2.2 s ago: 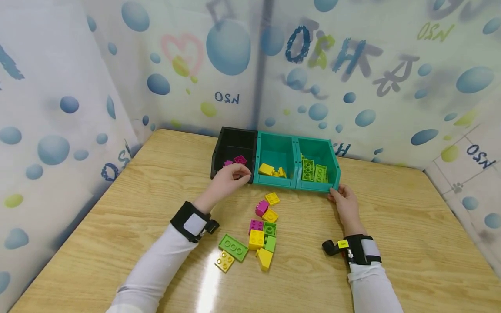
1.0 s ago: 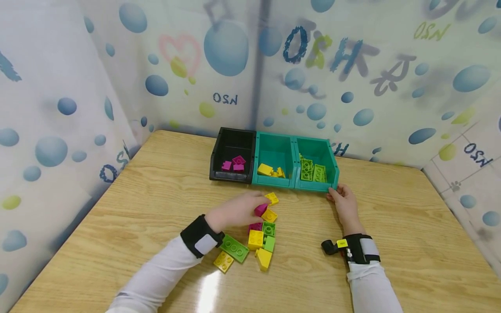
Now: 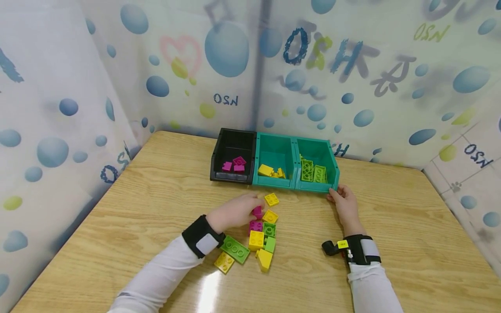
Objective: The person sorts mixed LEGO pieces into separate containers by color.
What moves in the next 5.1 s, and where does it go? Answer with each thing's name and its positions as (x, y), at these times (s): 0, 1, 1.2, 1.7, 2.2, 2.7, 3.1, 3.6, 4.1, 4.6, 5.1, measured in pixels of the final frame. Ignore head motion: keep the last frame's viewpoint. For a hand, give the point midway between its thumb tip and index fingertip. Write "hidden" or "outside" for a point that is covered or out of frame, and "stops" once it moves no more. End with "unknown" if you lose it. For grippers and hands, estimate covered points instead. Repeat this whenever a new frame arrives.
magenta toy brick: (258, 212) (252, 195) (247, 186) (237, 164) (233, 160) stops
left hand: (258, 216) (252, 197) (246, 188) (235, 164) (231, 158) (231, 159) (233, 158) (247, 163) (257, 196) (256, 212) (249, 234)

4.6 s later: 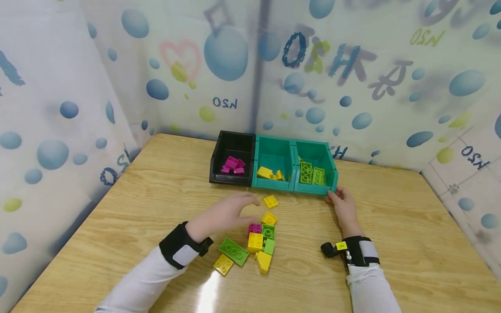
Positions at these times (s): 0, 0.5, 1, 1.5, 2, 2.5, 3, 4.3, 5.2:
long green toy plate: (234, 252) (234, 252) (234, 252) (238, 253) (239, 252) (240, 250) (236, 232) (282, 174) (296, 158)
left hand: (256, 214) (248, 236) (238, 253) (236, 256) (237, 256) (234, 250) (230, 232) (274, 175) (290, 160)

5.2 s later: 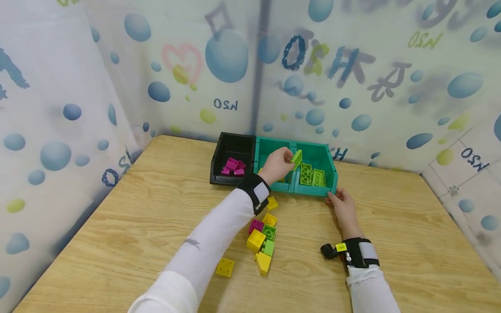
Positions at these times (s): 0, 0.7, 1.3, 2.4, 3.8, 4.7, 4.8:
long green toy plate: (296, 159) (303, 156) (314, 169) (316, 175) stops
flat yellow square toy plate: (225, 268) (225, 268) (225, 268) (225, 268) (225, 268) (230, 276) (231, 276)
left hand: (290, 161) (297, 157) (302, 169) (295, 173) (246, 263) (232, 281) (231, 280)

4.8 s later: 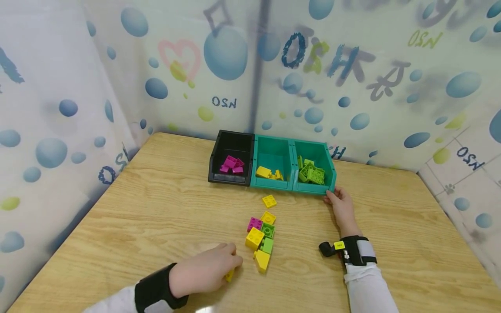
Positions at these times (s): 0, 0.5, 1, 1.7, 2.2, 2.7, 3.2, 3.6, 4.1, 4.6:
flat yellow square toy plate: (229, 275) (231, 275) (233, 246) (240, 220) (245, 207) (259, 179) (264, 169) (266, 167) (269, 167) hidden
left hand: (229, 279) (231, 279) (236, 250) (243, 224) (249, 208) (260, 180) (265, 169) stops

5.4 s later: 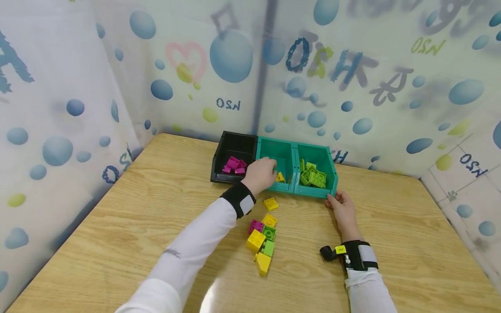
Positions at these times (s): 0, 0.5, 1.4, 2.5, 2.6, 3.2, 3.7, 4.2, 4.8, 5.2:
tall yellow square toy brick: (256, 241) (256, 241) (256, 241) (259, 240) (259, 240) (259, 239) (259, 236) (258, 222) (261, 197) (265, 177)
left hand: (272, 171) (273, 189) (269, 218) (263, 245) (263, 245) (260, 242) (261, 236) (260, 223) (262, 197) (264, 178)

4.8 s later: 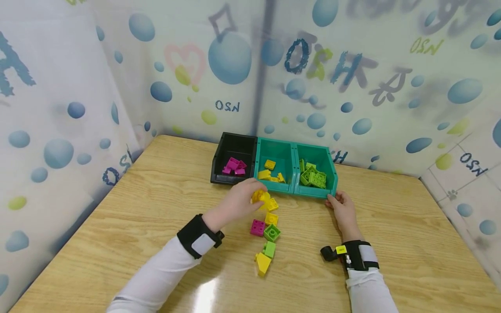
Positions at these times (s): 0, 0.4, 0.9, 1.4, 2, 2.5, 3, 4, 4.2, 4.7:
tall yellow square toy brick: (261, 197) (265, 178) (268, 170) (269, 171) (268, 164) stops
left hand: (262, 198) (264, 179) (267, 172) (266, 170) (267, 176) (266, 184) (265, 204) (264, 226) (262, 229) (260, 230)

